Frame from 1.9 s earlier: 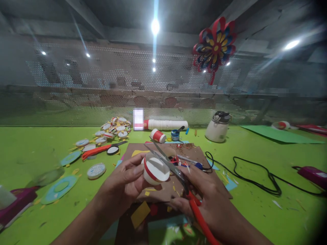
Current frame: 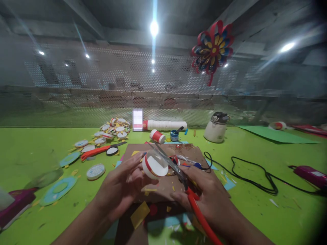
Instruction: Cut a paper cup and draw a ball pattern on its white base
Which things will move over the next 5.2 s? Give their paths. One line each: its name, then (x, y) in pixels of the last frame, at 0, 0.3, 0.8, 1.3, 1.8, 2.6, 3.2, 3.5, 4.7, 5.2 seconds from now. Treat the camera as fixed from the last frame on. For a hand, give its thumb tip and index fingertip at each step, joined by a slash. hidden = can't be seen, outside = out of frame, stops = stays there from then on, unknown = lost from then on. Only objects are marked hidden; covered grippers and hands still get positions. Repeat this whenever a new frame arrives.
white paper cup base with red rim: (155, 165) (156, 157) (155, 161) (154, 161) (156, 164) (156, 167) (154, 166) (153, 165) (156, 171) (154, 170)
left hand: (145, 158)/(152, 158) (152, 163)/(153, 149) (152, 165)/(156, 152) (149, 162)/(156, 152) (151, 166)/(158, 154) (150, 166)/(159, 158) (148, 163)/(158, 160) (147, 162)/(157, 162) (148, 163)/(161, 162) (146, 163)/(160, 164)
right hand: (174, 192)/(176, 179) (170, 192)/(175, 174) (170, 194)/(174, 173) (172, 191)/(174, 174) (174, 191)/(174, 170) (175, 193)/(175, 169) (175, 194)/(175, 177) (174, 194)/(175, 180) (173, 197)/(173, 173) (173, 195)/(173, 176)

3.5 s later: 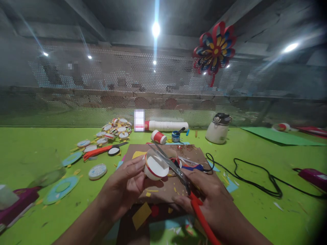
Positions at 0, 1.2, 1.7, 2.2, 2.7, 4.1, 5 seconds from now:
red-handled scissors: (189, 187) (188, 188) (188, 189) (188, 188) (188, 189) (187, 182) (190, 177)
left hand: (150, 162)/(159, 163) (151, 164)/(163, 163) (149, 163)/(162, 165) (147, 162)/(157, 164) (144, 158)/(157, 165) (146, 155)/(153, 156) (156, 160)/(158, 156)
right hand: (176, 195)/(177, 181) (175, 198)/(175, 174) (175, 196)/(174, 177) (175, 198)/(175, 177) (176, 196)/(174, 180) (177, 184)/(171, 177) (186, 183)/(176, 166)

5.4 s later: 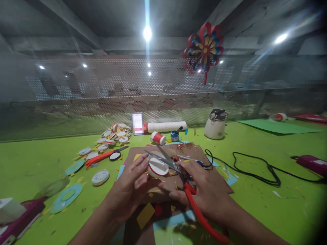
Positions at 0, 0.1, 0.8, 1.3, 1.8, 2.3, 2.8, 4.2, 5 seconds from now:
red-handled scissors: (184, 180) (184, 179) (185, 181) (185, 181) (185, 183) (185, 183) (186, 184) (186, 187) (187, 179)
white paper cup base with red rim: (158, 165) (158, 168) (157, 169) (154, 168) (155, 170) (153, 171) (151, 170) (150, 171) (147, 158)
left hand: (155, 161)/(156, 156) (155, 161)/(159, 159) (151, 161)/(160, 166) (148, 159)/(157, 162) (148, 161)/(156, 165) (149, 159)/(161, 170) (146, 157)/(159, 172) (144, 155)/(156, 173) (141, 155)/(145, 151)
right hand: (172, 191)/(175, 168) (172, 192)/(174, 168) (173, 191)/(174, 169) (174, 192)/(173, 170) (176, 193)/(173, 172) (175, 194)/(173, 171) (175, 195)/(174, 172) (174, 196)/(173, 179) unknown

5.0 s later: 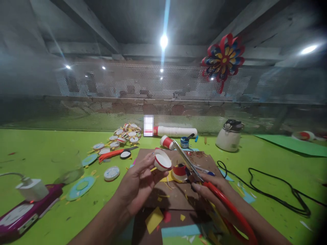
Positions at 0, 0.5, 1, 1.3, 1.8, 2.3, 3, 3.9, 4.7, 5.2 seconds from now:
red-handled scissors: (200, 189) (200, 184) (203, 180) (202, 181) (214, 178) (213, 186) (203, 192) (199, 190) (193, 195) (193, 198)
white paper cup base with red rim: (161, 161) (157, 156) (162, 160) (164, 161) (177, 173) (192, 186) (184, 178) (156, 156) (160, 159) (157, 160)
left hand: (156, 157)/(160, 153) (163, 162)/(157, 149) (168, 170)/(162, 150) (167, 172)/(165, 152) (171, 180)/(177, 163) (189, 201)/(194, 173) (191, 186)/(182, 170) (149, 152)/(156, 153) (153, 157)/(158, 155) (153, 157)/(159, 157)

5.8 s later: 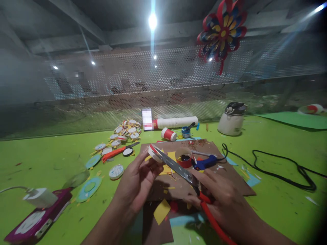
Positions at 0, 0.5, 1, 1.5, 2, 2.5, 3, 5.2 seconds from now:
red-handled scissors: (198, 191) (199, 192) (200, 191) (202, 191) (207, 185) (203, 188) (200, 191) (204, 193)
right hand: (190, 194)/(188, 173) (190, 198)/(187, 175) (191, 194)/(189, 174) (195, 192)/(190, 174) (197, 185)/(194, 171) (191, 190)/(186, 177) (194, 194)/(187, 175) (196, 193)/(191, 177)

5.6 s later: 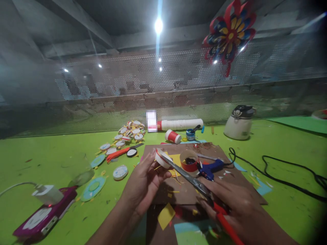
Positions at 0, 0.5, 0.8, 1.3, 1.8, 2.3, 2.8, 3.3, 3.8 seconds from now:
left hand: (157, 152)/(163, 152) (159, 150)/(161, 151) (160, 151)/(163, 153) (163, 152)/(164, 152) (164, 152)/(164, 149) (164, 152)/(164, 151) (161, 150)/(165, 147) (163, 152)/(164, 148) (163, 152)/(162, 146)

